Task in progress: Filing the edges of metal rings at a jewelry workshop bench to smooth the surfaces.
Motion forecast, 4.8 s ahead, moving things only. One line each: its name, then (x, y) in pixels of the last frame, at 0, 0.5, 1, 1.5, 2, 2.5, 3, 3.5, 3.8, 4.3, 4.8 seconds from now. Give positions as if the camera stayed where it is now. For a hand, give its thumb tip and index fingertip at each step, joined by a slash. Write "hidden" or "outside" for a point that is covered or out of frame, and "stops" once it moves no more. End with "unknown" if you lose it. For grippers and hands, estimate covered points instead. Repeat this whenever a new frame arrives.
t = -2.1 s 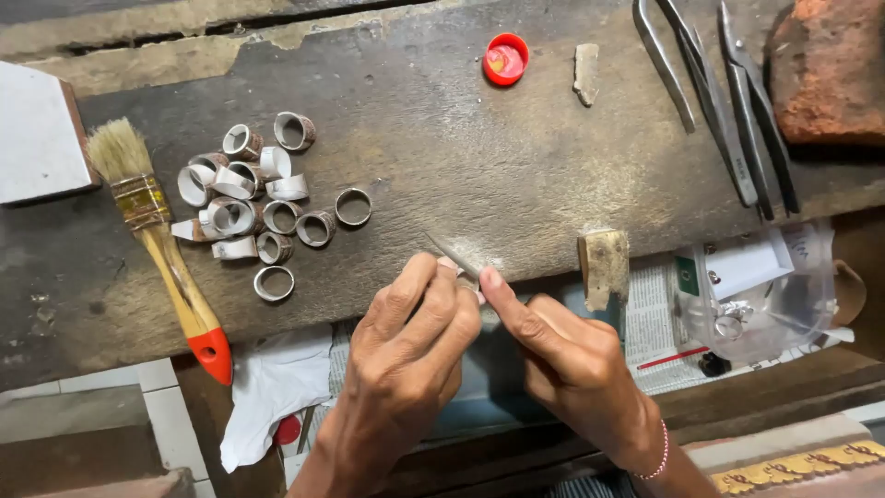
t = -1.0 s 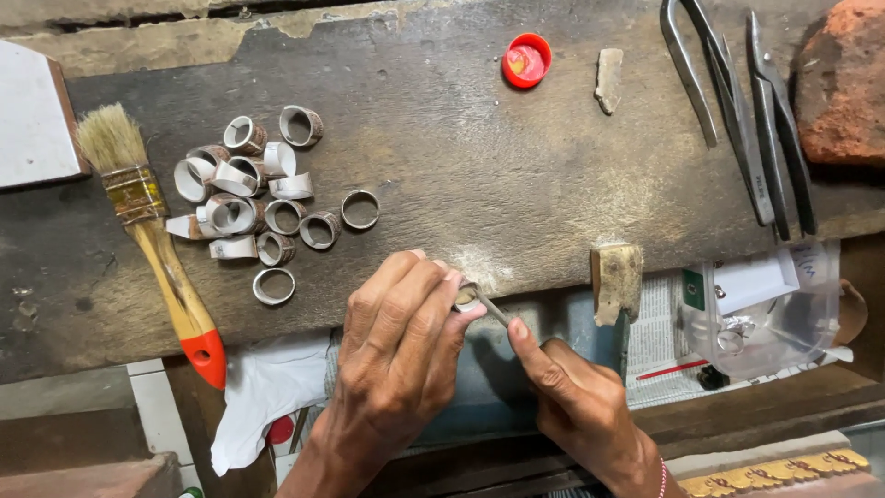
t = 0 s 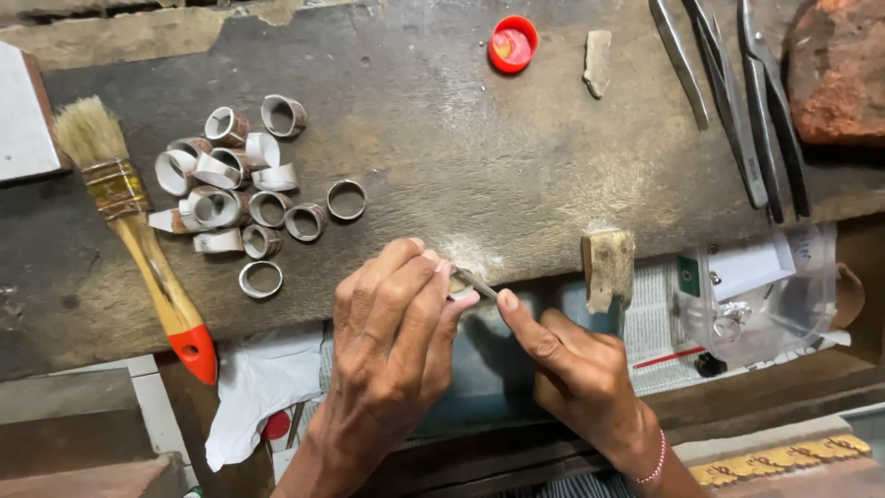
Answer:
slim metal hand file: (480, 285) (490, 295) (491, 302) (485, 295) (514, 284) (511, 285) (480, 284) (478, 276) (480, 278) (466, 257) (465, 260)
left hand: (466, 293)/(452, 273) (470, 292)/(453, 270) (471, 298)/(454, 272) (471, 298)/(454, 276) (474, 303)/(453, 276) (475, 304)/(451, 276) (474, 296)/(459, 275) (470, 297)/(460, 272) (478, 293)/(460, 275) (482, 303)/(460, 272) (475, 294)/(464, 273)
right hand: (549, 326)/(509, 299) (560, 337)/(517, 309) (551, 351)/(518, 321) (553, 339)/(510, 311) (555, 337)/(541, 299) (545, 332)/(541, 295) (553, 338)/(507, 301) (550, 335)/(505, 295) (554, 342)/(507, 299) (538, 323)/(497, 278) (543, 321)/(496, 281)

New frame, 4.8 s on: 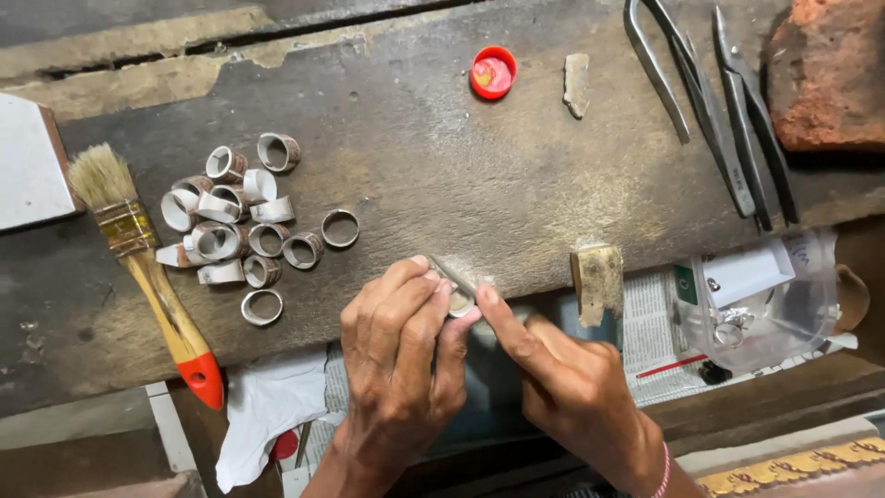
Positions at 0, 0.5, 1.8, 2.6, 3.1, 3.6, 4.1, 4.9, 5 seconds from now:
silver metal ring: (460, 302) (461, 301) (460, 304) (459, 301) (470, 318) (505, 362) (507, 360) (501, 350) (500, 349)
slim metal hand file: (456, 278) (481, 280) (462, 283) (460, 277) (482, 283) (520, 305) (524, 311) (510, 317) (508, 318)
left hand: (463, 313)/(452, 293) (473, 315)/(453, 296) (466, 317)/(452, 298) (467, 317)/(452, 296) (477, 335)/(458, 311) (524, 390)/(486, 365) (518, 390)/(491, 355) (505, 377)/(495, 344) (504, 376)/(494, 342)
right hand: (535, 335)/(486, 298) (532, 338)/(517, 291) (535, 353)/(494, 313) (527, 341)/(488, 299) (518, 338)/(507, 289) (532, 354)/(519, 353) (534, 357)/(521, 360) (529, 357)/(520, 347) (527, 359)/(517, 347)

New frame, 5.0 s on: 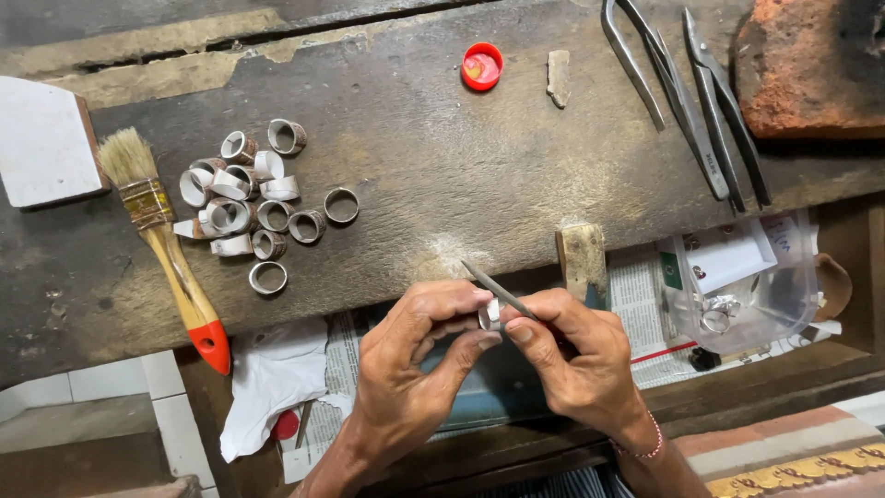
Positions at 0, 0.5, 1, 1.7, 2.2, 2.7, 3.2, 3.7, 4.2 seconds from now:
silver metal ring: (489, 314) (485, 322) (482, 327) (473, 328) stops
slim metal hand file: (498, 289) (489, 294) (484, 294) (475, 289) (470, 294) (471, 288) (463, 290) (457, 290) (456, 294)
left hand: (492, 335)/(483, 303) (498, 338)/(485, 306) (500, 337)/(483, 312) (495, 340)/(460, 338) (505, 353)/(478, 336) (488, 343)/(482, 333) (492, 342)/(481, 332) (495, 341)/(475, 332) (496, 347)/(464, 329)
right hand: (515, 326)/(507, 317) (511, 328)/(505, 316) (508, 325)/(495, 313) (502, 320)/(494, 305) (497, 324)/(493, 305) (498, 320)/(494, 301) (494, 319)/(493, 297) (493, 309)/(491, 302) (494, 310)/(485, 299)

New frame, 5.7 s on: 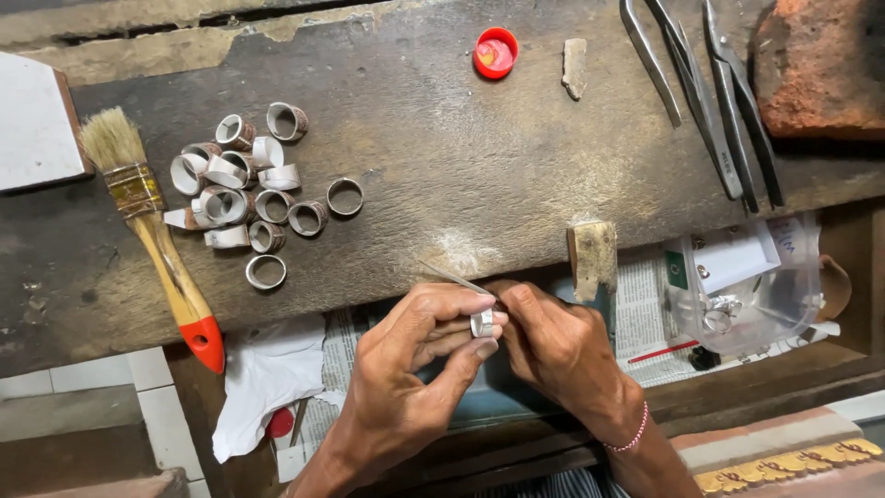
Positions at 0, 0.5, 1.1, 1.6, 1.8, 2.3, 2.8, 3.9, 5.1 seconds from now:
silver metal ring: (483, 324) (485, 328) (473, 309) (471, 297) (482, 283) (467, 265) stops
slim metal hand file: (460, 281) (460, 282) (505, 271) (509, 270) (498, 265) (488, 261) (474, 266) (484, 275) (472, 259)
left hand: (491, 343)/(487, 308) (493, 346)/(489, 310) (464, 335)/(481, 282) (480, 329)/(460, 281) (484, 311)/(473, 268) (490, 291)/(449, 259) (470, 278)/(455, 249) (472, 280)/(468, 273) (455, 286)/(465, 270)
right hand: (500, 309)/(496, 301) (502, 310)/(495, 301) (529, 318)/(524, 279) (533, 319)/(540, 273) (535, 318)/(535, 276) (529, 324)/(526, 274) (518, 328)/(505, 284) (546, 327)/(512, 291) (531, 329)/(496, 278)

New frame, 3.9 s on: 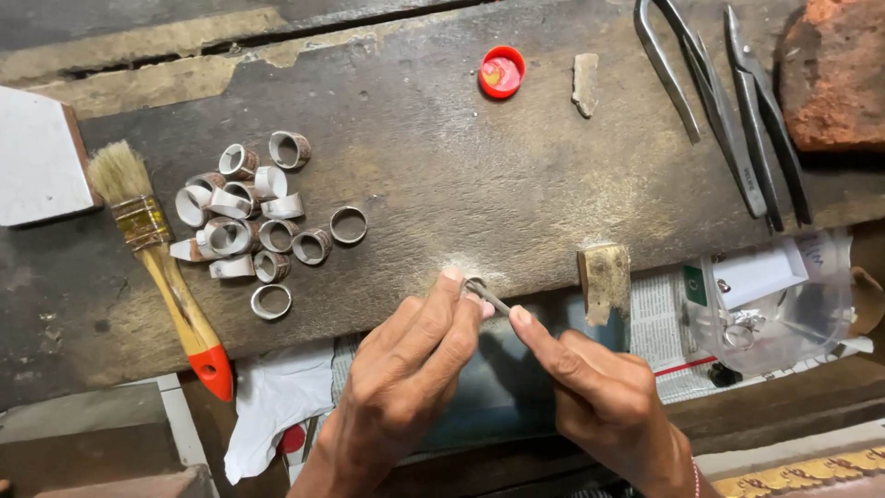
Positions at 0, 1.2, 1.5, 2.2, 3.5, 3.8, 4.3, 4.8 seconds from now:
slim metal hand file: (494, 300) (482, 283) (474, 282) (480, 282) (491, 299) (499, 290) (492, 298) (474, 275)
left hand: (481, 313)/(476, 305) (464, 319)/(473, 303) (474, 320)/(475, 302) (470, 327)/(480, 306) (482, 320)/(480, 306) (491, 319)/(485, 309) (489, 321)/(480, 308) (474, 329)/(483, 309)
right hand: (559, 354)/(523, 319) (543, 354)/(506, 304) (535, 346)/(505, 302) (553, 349)/(510, 307) (541, 369)/(516, 317) (543, 359)/(534, 310) (554, 365)/(528, 319) (554, 349)/(506, 299)

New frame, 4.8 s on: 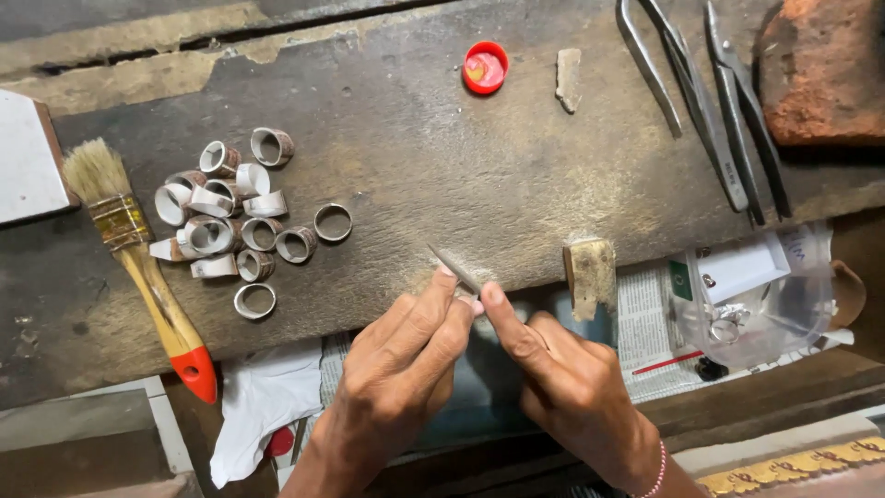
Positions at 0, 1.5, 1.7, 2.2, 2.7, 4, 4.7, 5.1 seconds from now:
slim metal hand file: (460, 273) (466, 270) (479, 272) (466, 276) (478, 285) (473, 280) (471, 264) (476, 271)
left hand: (459, 325)/(469, 305) (462, 321)/(467, 307) (468, 318)/(465, 303) (466, 315)/(465, 304) (469, 311)/(467, 305) (456, 318)/(468, 303) (447, 311)/(470, 297) (451, 310)/(470, 295)
right hand: (541, 345)/(493, 296) (550, 345)/(497, 298) (537, 343)/(514, 299) (553, 341)/(495, 303) (565, 354)/(507, 312) (550, 349)/(504, 311) (549, 334)/(500, 294) (553, 337)/(505, 300)

